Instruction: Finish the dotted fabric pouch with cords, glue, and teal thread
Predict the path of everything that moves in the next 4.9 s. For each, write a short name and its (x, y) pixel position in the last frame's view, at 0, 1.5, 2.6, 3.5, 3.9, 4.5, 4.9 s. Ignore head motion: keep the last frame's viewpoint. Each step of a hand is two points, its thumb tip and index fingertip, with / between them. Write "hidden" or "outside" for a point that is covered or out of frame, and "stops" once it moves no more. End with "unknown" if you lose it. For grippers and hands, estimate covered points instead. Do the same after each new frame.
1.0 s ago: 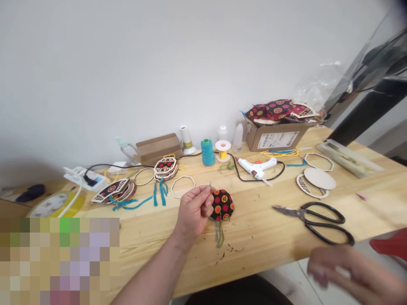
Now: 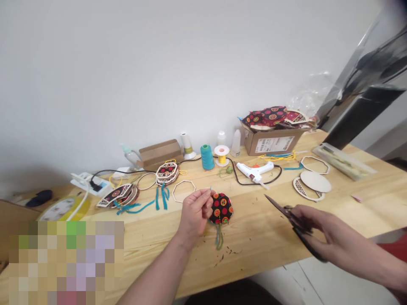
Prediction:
black-handled scissors: hidden (237, 201) (289, 198) stops
teal thread bundle: (211, 191) (213, 193) (201, 187) (206, 188) (203, 188) (207, 188) (216, 193)
left hand: (213, 191)/(215, 194) (213, 192)/(216, 196) (204, 187)/(205, 190) (210, 189)/(211, 194) (207, 189)/(208, 191) (210, 190)/(211, 197) (217, 195)/(222, 203)

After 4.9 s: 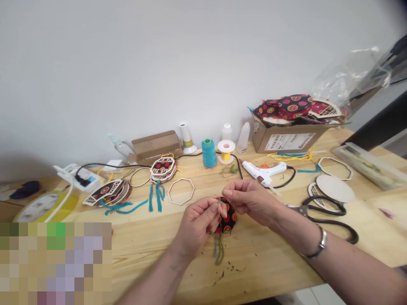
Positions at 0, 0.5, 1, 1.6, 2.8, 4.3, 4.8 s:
teal thread bundle: (218, 201) (213, 193) (217, 199) (218, 200) (218, 202) (210, 195) (219, 202)
left hand: (219, 204)/(225, 214) (215, 194)/(219, 200) (218, 202)/(223, 213) (219, 205)/(220, 219) (220, 205)/(225, 215) (213, 196)/(215, 202) (223, 204)/(227, 212)
right hand: (225, 192)/(229, 200) (223, 214)/(220, 218) (222, 202)/(221, 207) (222, 200)/(224, 203) (223, 205)/(219, 201) (219, 215)/(215, 220) (222, 205)/(222, 205)

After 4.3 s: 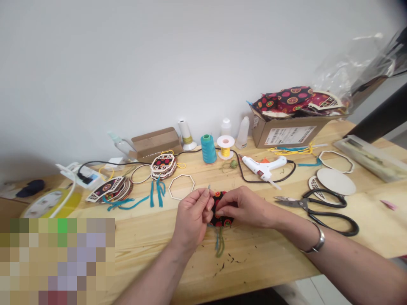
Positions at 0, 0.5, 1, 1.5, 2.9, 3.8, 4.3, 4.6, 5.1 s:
teal thread bundle: (209, 189) (219, 196) (218, 194) (218, 194) (210, 191) (216, 207) (218, 213) (218, 213) (219, 198)
left hand: (213, 190)/(214, 196) (222, 198)/(226, 206) (222, 196)/(227, 206) (221, 197)/(222, 202) (199, 191)/(198, 191) (204, 189)/(209, 182) (225, 201)/(230, 194) (223, 201)/(228, 200) (222, 199)/(223, 211)
right hand: (219, 209)/(215, 214) (221, 198)/(221, 199) (222, 191)/(225, 197) (236, 180)/(235, 186) (224, 185)/(226, 193) (227, 192)/(224, 201) (225, 196)/(225, 204) (224, 193)/(225, 199) (226, 188)/(226, 195)

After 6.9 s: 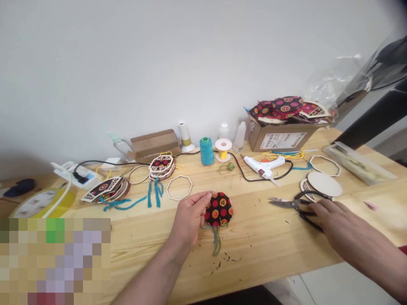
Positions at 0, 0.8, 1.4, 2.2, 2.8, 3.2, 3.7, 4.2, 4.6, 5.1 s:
black-handled scissors: (303, 207) (256, 196) (251, 200) (239, 202) (237, 201) (237, 200) (250, 194) (270, 199) stops
left hand: (214, 192)/(216, 194) (215, 192)/(217, 194) (210, 191)/(213, 191) (214, 195)/(217, 198) (215, 194)/(217, 197) (216, 195)/(217, 197) (211, 192)/(212, 192) (210, 192)/(212, 191) (212, 191)/(214, 192) (189, 183)/(206, 181)
right hand: (324, 219)/(306, 212) (254, 210)/(253, 199) (242, 211)/(258, 207) (232, 209)/(248, 206) (233, 207)/(246, 209) (232, 209)/(248, 207) (243, 205)/(258, 197) (275, 195)/(284, 200) (254, 180)/(255, 186) (210, 204)/(204, 202)

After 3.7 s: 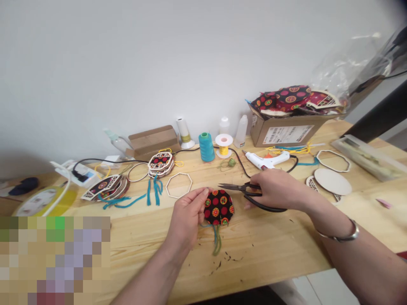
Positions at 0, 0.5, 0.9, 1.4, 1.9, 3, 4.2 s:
black-handled scissors: (251, 191) (273, 197) (272, 200) stops
teal thread bundle: (208, 192) (208, 191) (209, 191) (202, 197) (204, 200) (211, 191) (205, 188)
left hand: (210, 190)/(212, 190) (209, 190)/(211, 189) (211, 189)/(214, 190) (186, 182)/(205, 179) (190, 184)/(208, 179) (212, 192)/(215, 196) (207, 190)/(212, 196)
right hand: (245, 203)/(260, 195) (278, 193)/(288, 197) (256, 177)/(257, 183) (209, 203)/(203, 201) (207, 198)/(207, 202) (234, 158)/(234, 165) (209, 137)/(214, 144)

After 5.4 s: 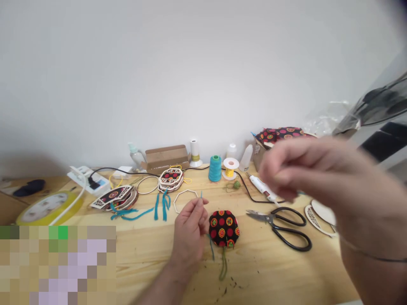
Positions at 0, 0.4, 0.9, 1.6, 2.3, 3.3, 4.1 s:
teal thread bundle: (202, 197) (219, 205) (219, 205) (213, 202) (211, 201) (204, 199) (223, 210)
left hand: (205, 201)/(206, 202) (221, 208)/(223, 216) (221, 208)/(221, 214) (214, 205)/(216, 210) (214, 204)/(215, 209) (208, 201)/(210, 204) (222, 213)/(226, 221)
right hand: (268, 175)/(272, 177) (232, 206)/(236, 211) (237, 194)/(241, 199) (264, 171)/(258, 162) (219, 228)/(213, 227) (231, 208)/(230, 213) (229, 205)/(228, 208)

